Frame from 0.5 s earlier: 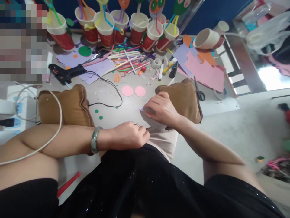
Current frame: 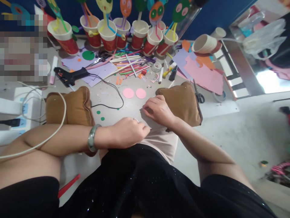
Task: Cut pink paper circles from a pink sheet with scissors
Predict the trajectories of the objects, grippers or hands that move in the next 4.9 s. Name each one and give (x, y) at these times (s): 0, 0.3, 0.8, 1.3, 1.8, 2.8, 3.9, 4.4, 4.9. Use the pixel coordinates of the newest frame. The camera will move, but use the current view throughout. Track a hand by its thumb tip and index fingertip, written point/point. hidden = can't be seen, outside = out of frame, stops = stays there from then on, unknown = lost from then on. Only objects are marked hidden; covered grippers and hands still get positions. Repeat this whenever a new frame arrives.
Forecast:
small purple paper piece: (141, 101) (140, 93) (133, 85) (129, 89) (126, 92) stops
left hand: (142, 131)/(139, 130) (132, 90)/(132, 90) (129, 87)/(129, 88) (128, 91)/(125, 93) (134, 113)/(130, 105) (134, 112)/(131, 106) (134, 111)/(131, 106) (134, 111)/(131, 106) (132, 110)/(130, 102)
right hand: (144, 107)/(145, 110) (136, 94)/(140, 95) (131, 84)/(135, 86) (132, 87)/(135, 88) (125, 92)/(129, 93) (125, 92)/(128, 93) (128, 92)/(129, 93) (127, 92)/(130, 91) (126, 92)/(129, 88)

